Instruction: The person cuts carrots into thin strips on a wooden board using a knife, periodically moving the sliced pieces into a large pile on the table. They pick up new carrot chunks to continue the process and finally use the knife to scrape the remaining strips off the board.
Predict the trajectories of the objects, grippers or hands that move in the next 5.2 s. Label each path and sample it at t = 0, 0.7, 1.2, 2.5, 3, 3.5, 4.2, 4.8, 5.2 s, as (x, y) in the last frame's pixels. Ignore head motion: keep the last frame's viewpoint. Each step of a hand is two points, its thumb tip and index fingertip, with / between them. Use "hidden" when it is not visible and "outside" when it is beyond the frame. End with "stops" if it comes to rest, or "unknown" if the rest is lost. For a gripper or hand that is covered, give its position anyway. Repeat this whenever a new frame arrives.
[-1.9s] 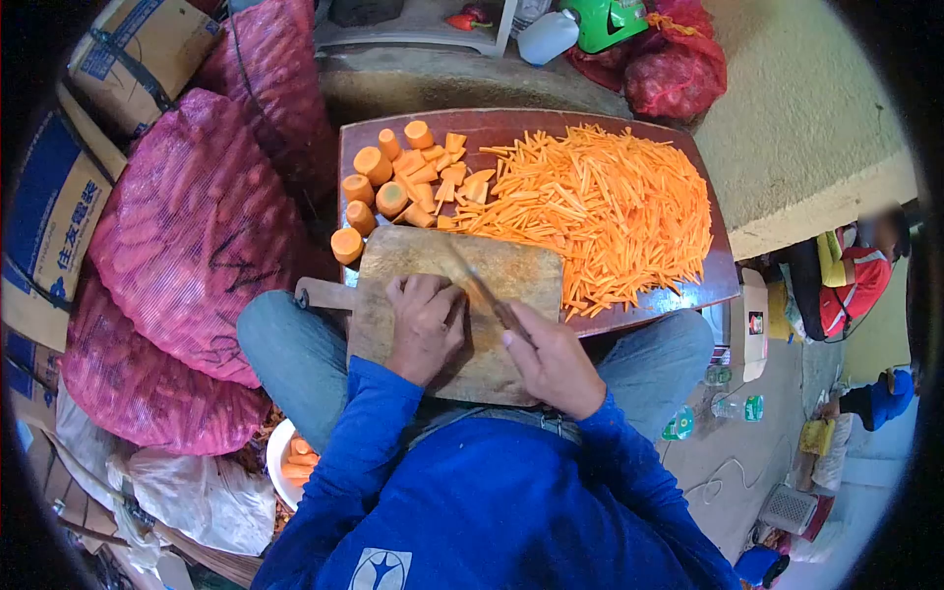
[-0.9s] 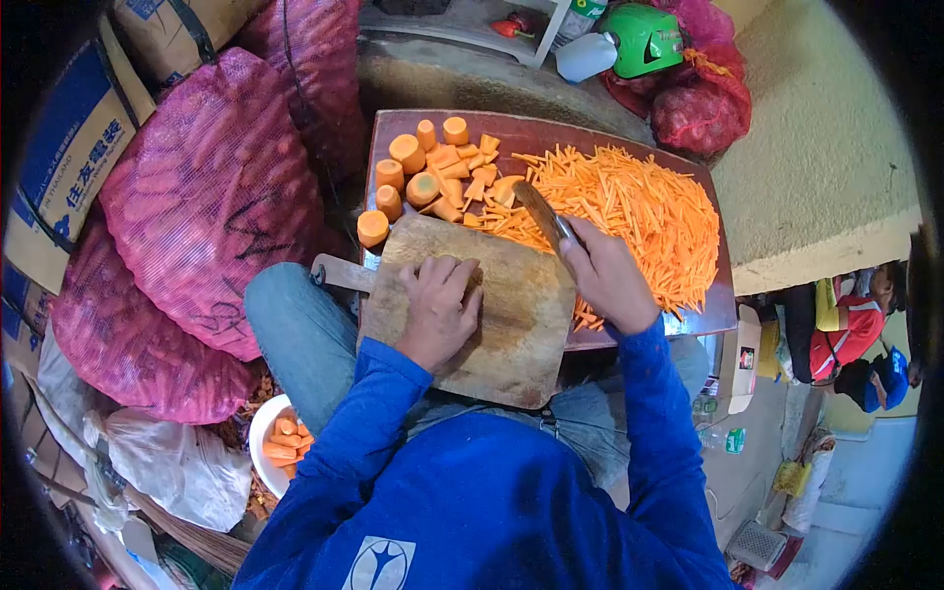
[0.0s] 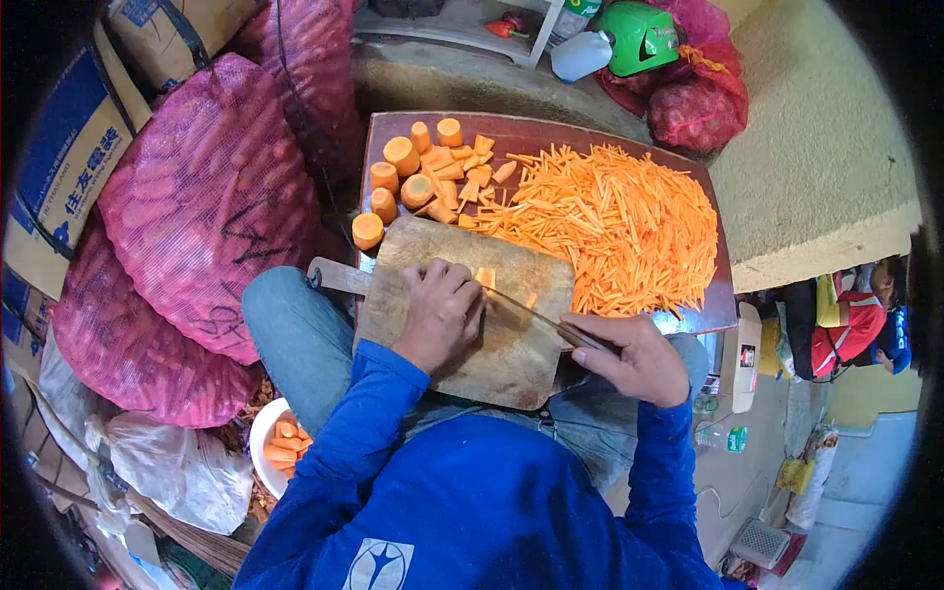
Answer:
kitchen knife with patterned blade: (543, 319) (516, 301) (511, 308) (495, 296) (493, 306) (572, 227) (545, 280) (541, 302) (520, 312)
flat carrot slice: (485, 277) (487, 281) (501, 298) (493, 284) (498, 284) hidden hidden hidden hidden
tapered carrot piece: (504, 171) (504, 171) (504, 171) (504, 171) (504, 171) (504, 171) (495, 240) (484, 281) (481, 282)
left hand: (480, 301)/(479, 289) (482, 311)/(493, 289) (478, 312)/(490, 286) (473, 314)/(484, 288) (467, 292)/(466, 283) (470, 291)/(469, 287) (477, 289)/(474, 270) (489, 311)/(490, 293) (484, 306)/(490, 292)
right hand: (576, 357)/(562, 319) (533, 350)/(535, 309) (527, 363)/(533, 317) (507, 344)/(514, 308) (506, 347)/(509, 309) (584, 263)/(585, 244) (571, 316)/(568, 299) (562, 343)/(558, 316) (537, 355)/(537, 319)

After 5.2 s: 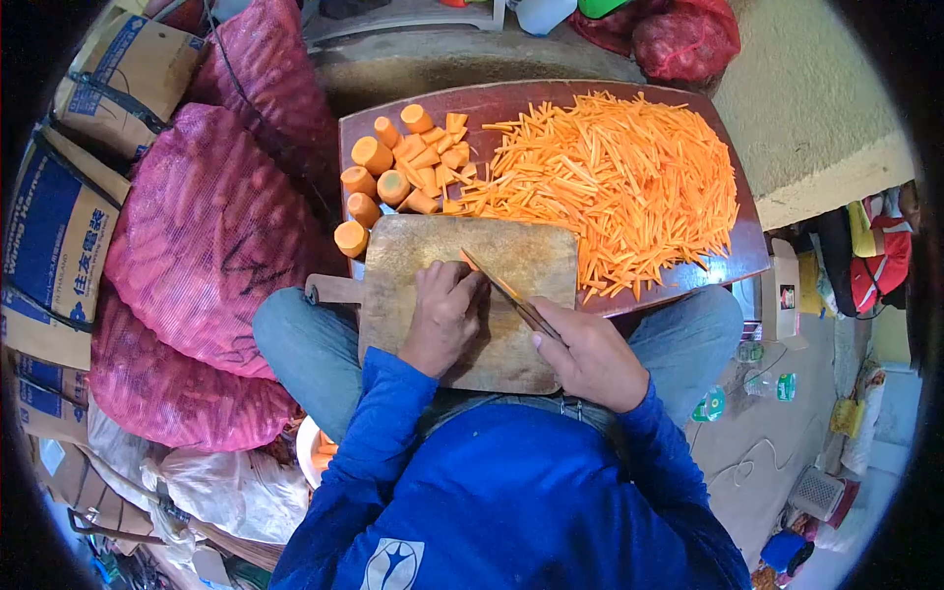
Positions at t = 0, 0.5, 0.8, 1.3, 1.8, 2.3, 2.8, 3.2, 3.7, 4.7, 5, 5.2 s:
kitchen knife with patterned blade: (510, 296) (479, 275) (481, 283) (480, 286) (489, 279) (488, 283) (537, 252) (567, 180) (578, 228) (523, 286) stops
left hand: (479, 293)/(481, 278) (469, 304)/(477, 274) (470, 303)/(474, 279) (470, 303)/(472, 279) (471, 290)/(471, 276) (470, 286)/(470, 277) (457, 278)/(456, 274) (462, 275)/(465, 250) (551, 201)/(556, 163) (463, 144)/(460, 131) (465, 133)/(459, 124) (461, 132)/(461, 124)
right hand: (535, 341)/(531, 301) (501, 324)/(505, 290) (502, 334)/(506, 299) (503, 334)/(504, 301) (510, 318)/(514, 293) (513, 328)/(509, 298) (562, 290)/(562, 265) (592, 232)/(597, 194) (584, 271)/(574, 230) (560, 321)/(565, 307) stops

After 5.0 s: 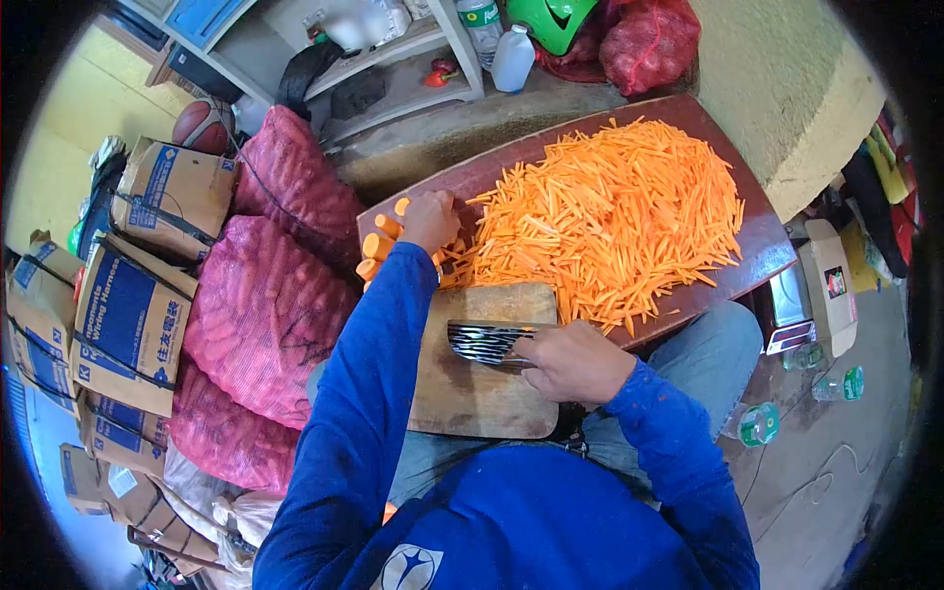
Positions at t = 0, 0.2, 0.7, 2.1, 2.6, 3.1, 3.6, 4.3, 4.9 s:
kitchen knife with patterned blade: (491, 342) (491, 342) (511, 332) (454, 363) (442, 352) (453, 367) stops
short carrot chunk: hidden (453, 203) (434, 321) (452, 348) (450, 344) (455, 351) (454, 350) (444, 348) (445, 346)
left hand: (452, 212)/(447, 204) (446, 213)/(447, 205) (421, 326)/(423, 303) (455, 382)/(453, 358) (454, 383)/(449, 358) stops
right hand: (531, 371)/(538, 360) (533, 372)/(537, 360) (544, 357)/(548, 340) (481, 409)/(476, 369) (472, 393)/(465, 360) (475, 409)/(474, 378) (469, 403)/(468, 375) (466, 404)/(463, 380) (461, 399)/(459, 374)

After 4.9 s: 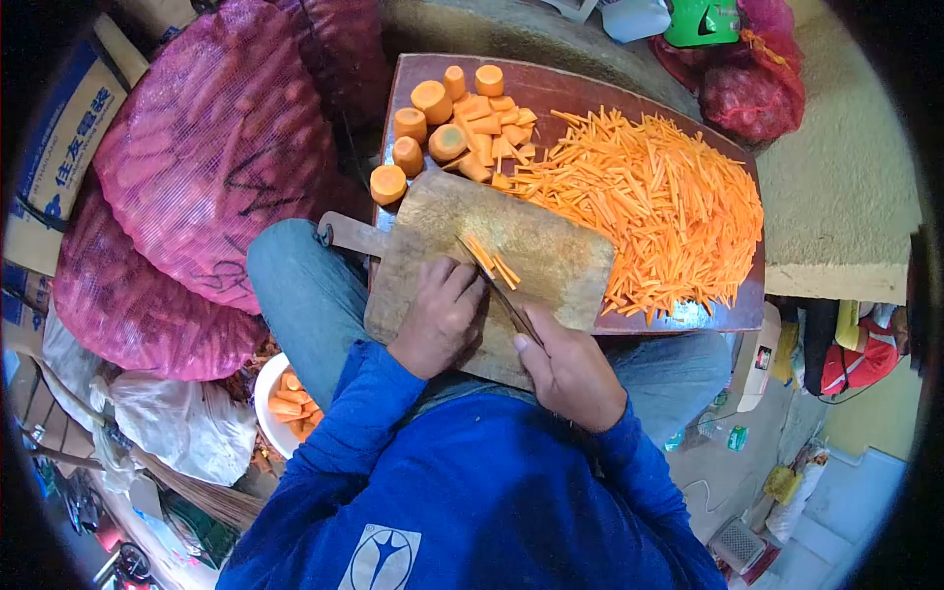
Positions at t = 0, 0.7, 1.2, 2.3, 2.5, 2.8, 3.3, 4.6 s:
kitchen knife with patterned blade: (501, 296) (509, 268) (565, 256) (548, 316) (552, 320) (531, 299) (521, 294) (505, 278)
left hand: (474, 310)/(482, 282) (473, 294)/(477, 277) (470, 278)/(470, 272) (499, 290)/(495, 269) (495, 290)/(499, 272) (487, 296)/(500, 269) (486, 294)/(496, 272) (484, 297)/(488, 276)
right hand: (516, 342)/(515, 309) (527, 325)/(527, 294) (586, 290)/(582, 267) (574, 356)/(568, 329) (578, 373)/(573, 345) (551, 357)/(553, 321) (543, 342)/(544, 308) (525, 323)/(530, 300)

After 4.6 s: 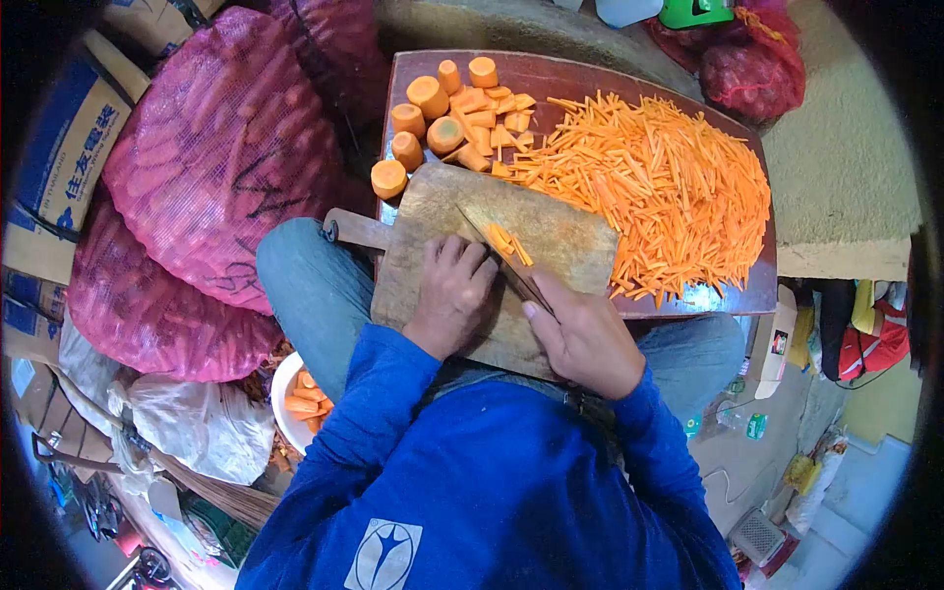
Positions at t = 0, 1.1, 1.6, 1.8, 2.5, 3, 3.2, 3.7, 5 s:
kitchen knife with patterned blade: (504, 263) (498, 260) (528, 262) (513, 277) (554, 140) (552, 288) (551, 302) (533, 268) (516, 277)
left hand: (487, 284)/(491, 263) (486, 287)/(490, 262) (487, 267)/(486, 258) (482, 265)/(481, 261) (488, 265)/(487, 262) (495, 266)/(494, 245) (494, 273)/(499, 253) (492, 278)/(494, 248) (477, 285)/(490, 258)
right hand: (527, 307)/(531, 284) (514, 302)/(522, 277) (546, 310)/(544, 284) (532, 316)/(533, 289) (569, 164)/(577, 169) (592, 326)/(590, 303) (590, 351)/(587, 319) (547, 308)/(543, 282) (536, 325)/(542, 299)

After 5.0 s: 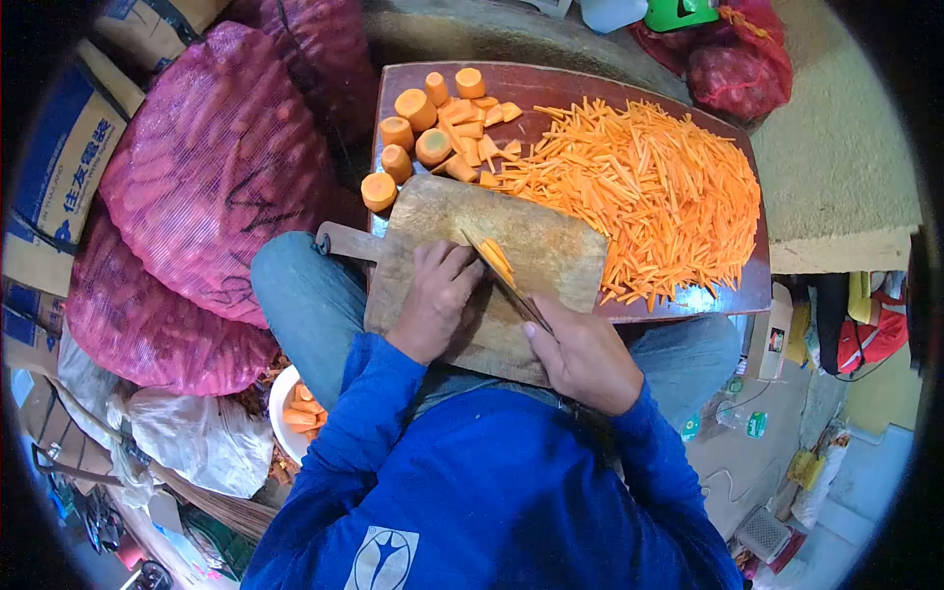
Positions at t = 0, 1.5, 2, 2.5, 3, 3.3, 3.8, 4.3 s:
kitchen knife with patterned blade: (504, 285) (487, 274) (498, 277) (512, 283) (543, 245) (575, 261) (569, 247) (567, 259)
small carrot slab: (496, 261) (490, 257) (499, 256) (499, 256) (551, 236) hidden hidden hidden
left hand: (468, 294)/(479, 267) (471, 297)/(474, 274) (467, 276)/(466, 265) (453, 261)/(452, 256) (519, 250)/(513, 222) (571, 224)/(569, 175) (565, 167)/(569, 138) (498, 121)/(508, 107)
right hand: (526, 332)/(532, 306) (507, 313)/(507, 288) (522, 321)/(520, 293) (535, 322)/(536, 296) (558, 303)/(569, 268) (587, 301)/(588, 268) (587, 300)/(585, 263) (564, 314)/(573, 277)

